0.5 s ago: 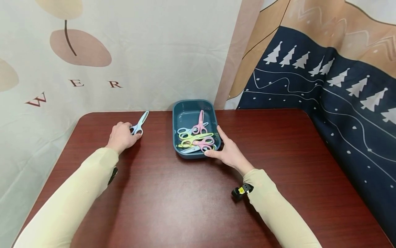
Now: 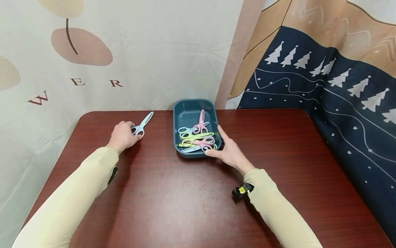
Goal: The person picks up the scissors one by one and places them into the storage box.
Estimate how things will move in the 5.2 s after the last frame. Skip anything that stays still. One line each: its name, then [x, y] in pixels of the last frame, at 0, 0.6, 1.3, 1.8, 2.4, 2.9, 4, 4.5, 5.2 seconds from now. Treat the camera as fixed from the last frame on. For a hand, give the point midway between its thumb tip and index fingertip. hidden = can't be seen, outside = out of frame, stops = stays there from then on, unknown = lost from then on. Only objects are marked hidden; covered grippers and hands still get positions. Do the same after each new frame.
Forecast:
light blue scissors: [143, 125] [145, 127] [145, 128] [145, 128] [145, 125] [147, 122] [156, 111] [167, 106] [179, 105]
left hand: [131, 131] [134, 133] [136, 135] [134, 131] [133, 126] [134, 122] [145, 110] [155, 105] [167, 102]

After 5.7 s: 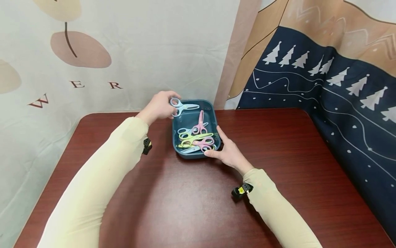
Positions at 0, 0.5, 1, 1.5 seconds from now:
light blue scissors: [184, 107] [189, 110] [194, 114] [195, 115]
left hand: [172, 104] [178, 107] [183, 109] [185, 109]

